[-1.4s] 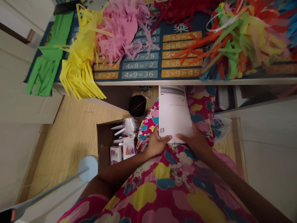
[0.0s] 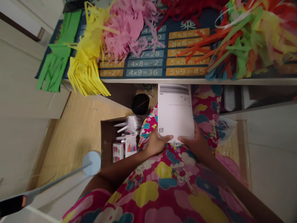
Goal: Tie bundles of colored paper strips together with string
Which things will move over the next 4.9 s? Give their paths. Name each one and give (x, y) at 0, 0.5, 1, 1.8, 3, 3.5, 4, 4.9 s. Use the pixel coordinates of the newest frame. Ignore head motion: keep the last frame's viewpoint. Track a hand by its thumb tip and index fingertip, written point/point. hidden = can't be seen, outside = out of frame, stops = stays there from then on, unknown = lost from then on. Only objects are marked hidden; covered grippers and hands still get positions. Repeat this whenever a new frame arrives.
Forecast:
white printed packet: (175, 113) (175, 113) (174, 114) (174, 112) (192, 124) (188, 123) (187, 127) (199, 128)
left hand: (173, 135)/(168, 127) (172, 139)/(167, 128) (174, 137)/(168, 129) (157, 127)/(160, 124) (172, 84)/(183, 88) (164, 82)/(167, 76) (155, 78)/(164, 82) (154, 95)/(154, 99)
right hand: (179, 135)/(188, 120) (179, 134)/(185, 122) (177, 133)/(183, 122) (172, 133)/(176, 128) (265, 73)/(232, 84) (259, 75)/(228, 93) (248, 79)/(217, 98) (235, 116)/(206, 112)

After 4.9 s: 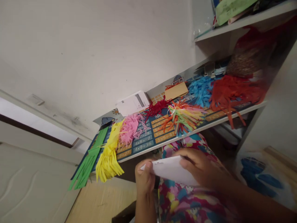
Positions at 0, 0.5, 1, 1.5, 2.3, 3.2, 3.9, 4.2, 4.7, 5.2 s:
white printed packet: (177, 172) (185, 175) (182, 169) (177, 167) (179, 167) (179, 170) (183, 174) (184, 170) (183, 167) (179, 158)
left hand: (149, 161)/(153, 162) (156, 161)/(157, 162) (161, 153)/(162, 152) (160, 151)/(157, 147) (163, 152)/(162, 147) (166, 152)/(171, 152) (172, 156)/(174, 159) (173, 152)/(173, 150) (164, 156)/(165, 158) (161, 158)/(158, 153)
right hand: (178, 159)/(174, 161) (184, 154)/(188, 163) (180, 143)/(182, 149) (167, 144)/(169, 138) (166, 143)/(167, 137) (168, 150)/(175, 156) (177, 160)/(177, 162) (180, 152)/(180, 154) (188, 141)/(192, 145) (189, 138)/(192, 141)

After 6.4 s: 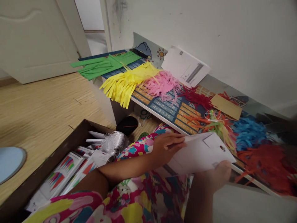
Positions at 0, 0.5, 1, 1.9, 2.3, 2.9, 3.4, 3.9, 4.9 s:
white printed packet: (194, 155) (190, 153) (181, 154) (185, 158) (186, 157) (190, 161) (191, 162) (184, 150) (196, 191)
tan paper sheet: (226, 107) (226, 107) (226, 107) (226, 107) (226, 107) (226, 107) (226, 107) (226, 107) (185, 151)
left hand: (187, 144)/(187, 141) (180, 138)/(179, 137) (179, 131)/(175, 132) (173, 128)/(167, 126) (172, 132)/(169, 131) (180, 133)/(176, 134) (186, 142)/(175, 143) (177, 135)/(166, 139) (176, 153)/(174, 153)
right hand: (203, 154)/(206, 150) (220, 156)/(214, 159) (204, 150)/(199, 152) (202, 155)/(198, 153) (204, 150)/(197, 151) (207, 150)/(198, 153) (201, 148)/(198, 157) (251, 117)/(247, 118) (247, 164)/(230, 158)

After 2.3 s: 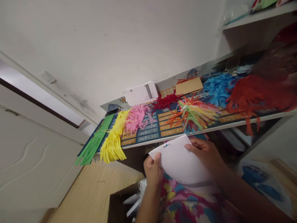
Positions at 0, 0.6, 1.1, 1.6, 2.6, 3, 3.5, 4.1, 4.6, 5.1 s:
white printed packet: (183, 162) (185, 164) (186, 165) (177, 158) (187, 194) (174, 178) (173, 189) (170, 181) (179, 188) (181, 195)
tan paper sheet: (189, 87) (189, 87) (189, 87) (189, 87) (191, 151) (175, 149) (173, 157) (181, 147) (174, 153) (172, 151)
left hand: (158, 152)/(160, 151) (160, 149)/(162, 150) (167, 153)/(166, 159) (163, 151)/(161, 161) (154, 175)/(159, 173) (147, 172)/(149, 178) (140, 182)/(145, 181) (144, 181)/(148, 180) (158, 180)/(161, 180) (157, 178)/(161, 179)
right hand: (185, 145)/(186, 148) (185, 144)/(188, 150) (182, 146)/(190, 153) (204, 83)/(205, 84) (188, 144)/(186, 144) (171, 145)/(170, 145) (165, 142)/(166, 139) (174, 134)/(172, 130) (152, 161)/(154, 162) (154, 158)/(156, 158)

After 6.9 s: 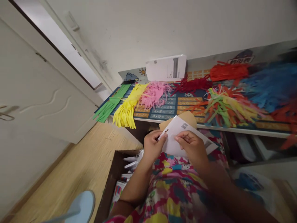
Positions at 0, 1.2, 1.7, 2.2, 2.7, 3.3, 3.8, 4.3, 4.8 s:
white printed packet: (183, 138) (178, 138) (185, 151) (176, 160) (190, 170) (195, 171) stops
tan paper sheet: (184, 118) (183, 119) (172, 122) (161, 124) (175, 137) (185, 142) (184, 145) (187, 150) (181, 149)
left hand: (166, 134)/(168, 137) (166, 138)/(168, 140) (180, 145)/(174, 146) (143, 126)/(141, 125) (153, 128)/(149, 128) (165, 136)/(163, 133) (166, 137)/(166, 134) (168, 139)/(167, 137) (168, 138)/(169, 139)
right hand: (174, 136)/(177, 138) (186, 134)/(196, 134) (187, 143)/(193, 146) (189, 164)/(188, 159) (182, 170)/(182, 170) (205, 137)/(210, 125) (205, 137)/(206, 134) (209, 136)/(208, 138) (203, 138)/(201, 135)

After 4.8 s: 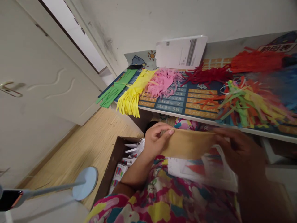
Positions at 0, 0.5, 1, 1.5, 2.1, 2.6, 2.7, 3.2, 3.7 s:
tan paper sheet: (188, 144) (189, 154) (186, 152) (188, 150) (185, 146) (186, 147) (186, 148) (186, 142) (189, 123)
left hand: (175, 131)/(176, 132) (184, 137)/(186, 139) (179, 134)/(181, 136) (179, 133)/(180, 134) (175, 131)/(176, 131) (170, 129)/(170, 128) (170, 128)/(169, 128) (166, 127)/(165, 128) unknown
right hand: (214, 135)/(213, 131) (193, 137)/(187, 139) (191, 138)/(188, 139) (193, 139)/(189, 141) (203, 138)/(197, 141) (208, 134)/(202, 139) (208, 134)/(202, 138) (212, 132)/(203, 133) (204, 146)/(196, 140)

